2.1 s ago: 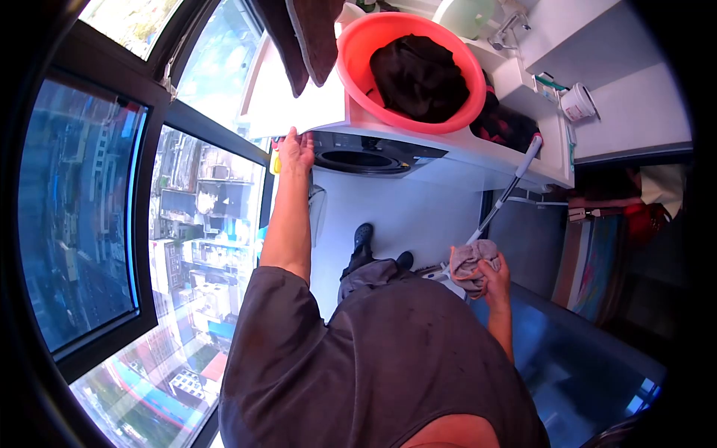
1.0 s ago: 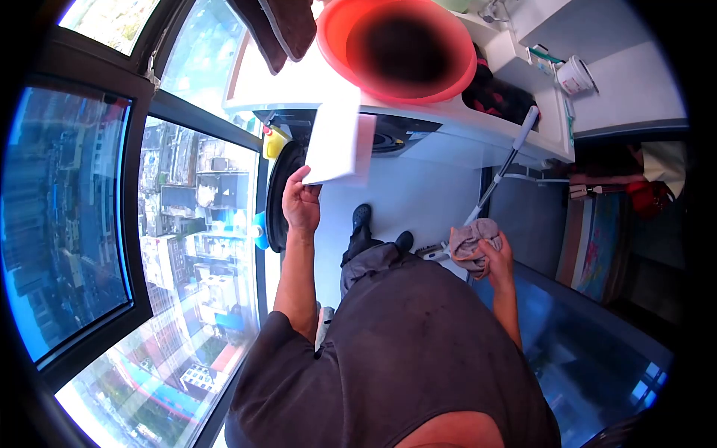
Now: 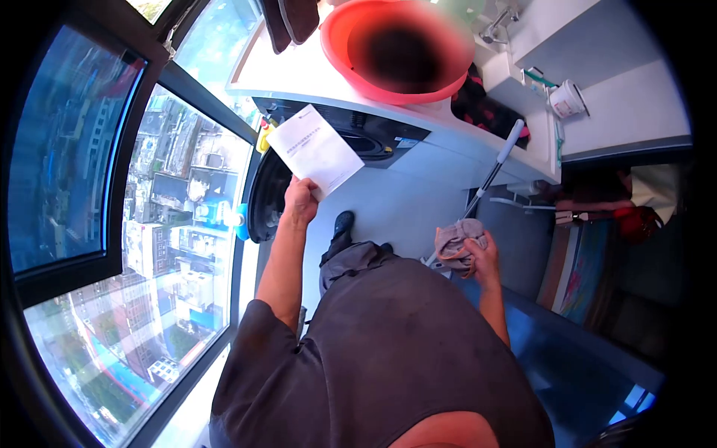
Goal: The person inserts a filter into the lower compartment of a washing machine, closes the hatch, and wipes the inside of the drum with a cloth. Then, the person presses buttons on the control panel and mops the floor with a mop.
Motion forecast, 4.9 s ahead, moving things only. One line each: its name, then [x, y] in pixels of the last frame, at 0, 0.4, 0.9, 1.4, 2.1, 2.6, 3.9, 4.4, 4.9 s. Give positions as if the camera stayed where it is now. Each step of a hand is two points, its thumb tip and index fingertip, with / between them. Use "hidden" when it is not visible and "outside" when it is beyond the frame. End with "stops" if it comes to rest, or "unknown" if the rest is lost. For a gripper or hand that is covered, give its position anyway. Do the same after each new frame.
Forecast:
white paper manual: [315, 151] [309, 202] [301, 201] [299, 182] [300, 132] [304, 135] [288, 106] [278, 100] hidden
grey-brown cleaning cloth: [458, 244] [426, 177] [345, 139] [288, 87] [284, 75] stops
left hand: [315, 186]/[310, 162] [309, 225]/[306, 212] [304, 224]/[301, 212] [302, 202]/[298, 193] [305, 149]/[303, 140] [307, 150]/[307, 141] [297, 112]/[297, 111] [290, 105]/[291, 106] [292, 105]/[295, 104]
right hand: [466, 239]/[473, 225] [432, 183]/[434, 154] [354, 134]/[346, 115] [287, 82]/[283, 79] [281, 79]/[286, 69] stops

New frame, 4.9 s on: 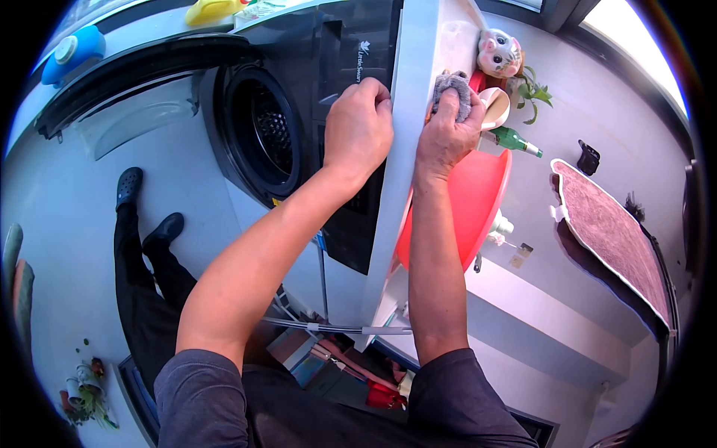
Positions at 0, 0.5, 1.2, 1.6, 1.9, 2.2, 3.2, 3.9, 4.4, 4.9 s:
round black washing machine door: [134, 81] [134, 81] [134, 81] [134, 81] [134, 81] [134, 81] [156, 71] [206, 136] [233, 132] [254, 129]
left hand: [386, 100]/[381, 100] [392, 115]/[386, 105] [388, 76]/[398, 47] [373, 79]/[387, 62] [318, 124]/[320, 122] [239, 180]/[241, 168] [86, 113]/[84, 70] [208, 220]/[193, 207] unknown
right hand: [455, 91]/[460, 90] [455, 91]/[460, 90] [457, 93]/[463, 91] [455, 91]/[460, 90] [451, 93]/[457, 90] [464, 97]/[469, 94] [459, 100]/[474, 98] [461, 101]/[473, 102] unknown

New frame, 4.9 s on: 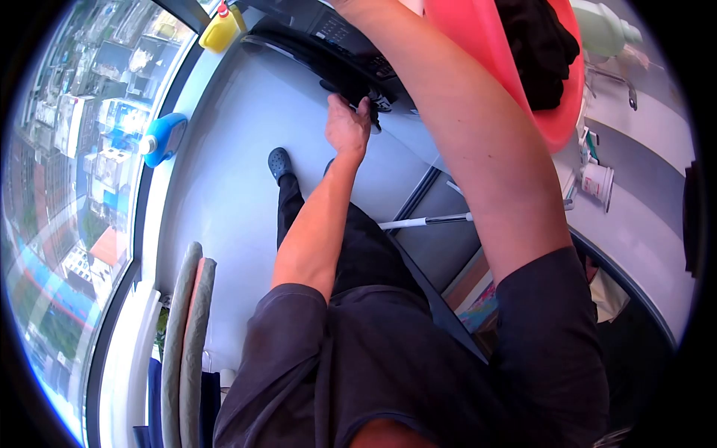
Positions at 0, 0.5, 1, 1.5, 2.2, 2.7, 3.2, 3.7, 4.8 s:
grey-brown cleaning cloth: hidden outside [332, 307] [451, 294] outside outside outside stops
flat mop with white and silver handle: [431, 221] [431, 221] [431, 221] [431, 221] [431, 221] [431, 221] [490, 228] [508, 305] [440, 319]
left hand: [366, 100]/[343, 104] [309, 195]/[299, 191] [281, 312]/[314, 270] [438, 298]/[459, 250] unknown
right hand: outside outside [334, 320]/[320, 298] [465, 349]/[495, 307] [509, 260]/[515, 255] [497, 275]/[504, 270] [548, 193]/[550, 186] [566, 290]/[556, 291] [467, 392]/[475, 389]

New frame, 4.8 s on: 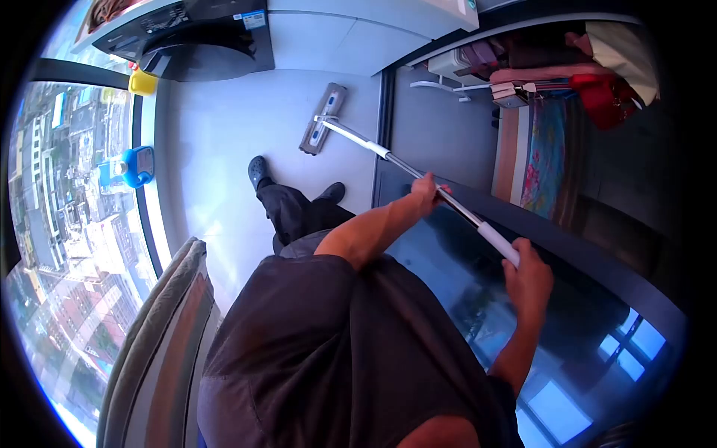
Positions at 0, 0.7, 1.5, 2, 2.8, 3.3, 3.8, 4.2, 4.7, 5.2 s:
flat mop with white and silver handle: [398, 162] [432, 111] [239, 106] [246, 111] [206, 114] [281, 118] [351, 133] [286, 114] [193, 136] [193, 188]
left hand: [428, 171]/[433, 181] [459, 116]/[466, 122] [265, 104]/[274, 109] [281, 104]/[286, 118] [238, 107]/[246, 119] [323, 114]/[319, 127] [410, 160]/[404, 162] [334, 108]/[342, 124] [224, 122]/[232, 132] [225, 165]/[236, 169]
right hand: [510, 263]/[519, 249] [554, 153]/[558, 139] [337, 127]/[337, 112] [355, 132]/[361, 122] [262, 162]/[273, 168] [387, 190]/[388, 194] [450, 238]/[456, 226] [410, 194]/[412, 176] [250, 207]/[257, 195] [273, 234]/[280, 213]

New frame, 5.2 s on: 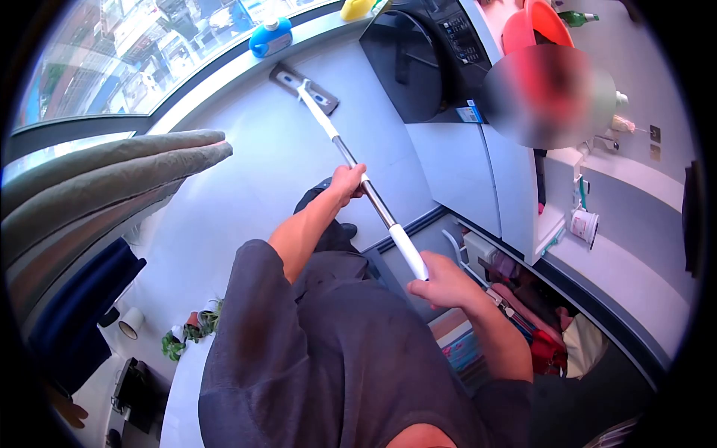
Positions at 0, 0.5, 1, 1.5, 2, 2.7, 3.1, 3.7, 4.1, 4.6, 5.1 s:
flat mop with white and silver handle: [347, 156] [305, 224] [363, 221] [331, 217] [280, 234] [323, 248] [287, 256] [229, 272] [208, 283] [182, 276] [159, 305]
left hand: [364, 166]/[364, 177] [328, 235]/[334, 241] [391, 251]/[391, 260] [345, 240]/[338, 252] [295, 246]/[294, 250] [350, 283]/[344, 281] [287, 306]/[281, 304] [198, 328]/[191, 323] [187, 330]/[181, 326] [155, 319]/[150, 315] [146, 340]/[144, 338]
right hand: [410, 284]/[417, 275] [411, 316]/[413, 299] [445, 370]/[455, 356] [368, 369]/[380, 362] [319, 376]/[328, 369] [308, 344]/[320, 343] [238, 355]/[255, 356] [148, 364]/[161, 364] [138, 380]/[149, 381] [115, 380]/[122, 382] [129, 396]/[133, 400]

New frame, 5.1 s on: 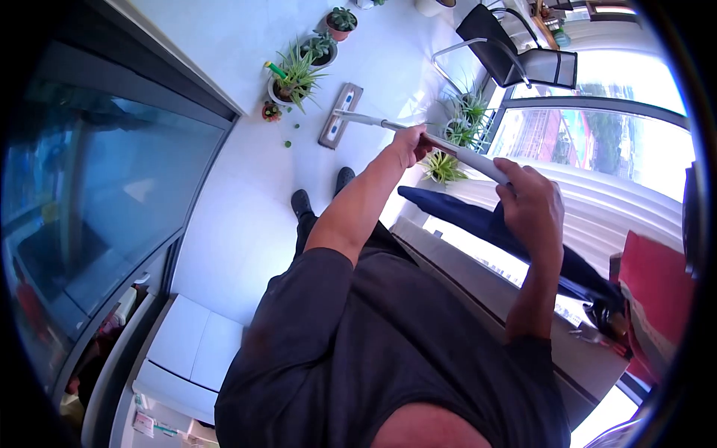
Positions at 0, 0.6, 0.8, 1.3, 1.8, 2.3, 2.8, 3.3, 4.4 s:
flat mop with white and silver handle: [397, 128] [416, 52] [399, 37] [349, 22] [330, 4] outside [325, 5] [325, 5] hidden
left hand: [424, 124]/[427, 135] [399, 95]/[399, 102] [277, 187]/[282, 191] [260, 282]/[266, 285] [283, 271]/[289, 271] [292, 263]/[297, 262] [313, 279]/[315, 276] [329, 284]/[330, 281] [307, 344]/[308, 339]
right hand: [503, 190]/[501, 164] [512, 13]/[511, 3] outside outside outside outside outside [351, 78]/[357, 81] [208, 221]/[212, 218]

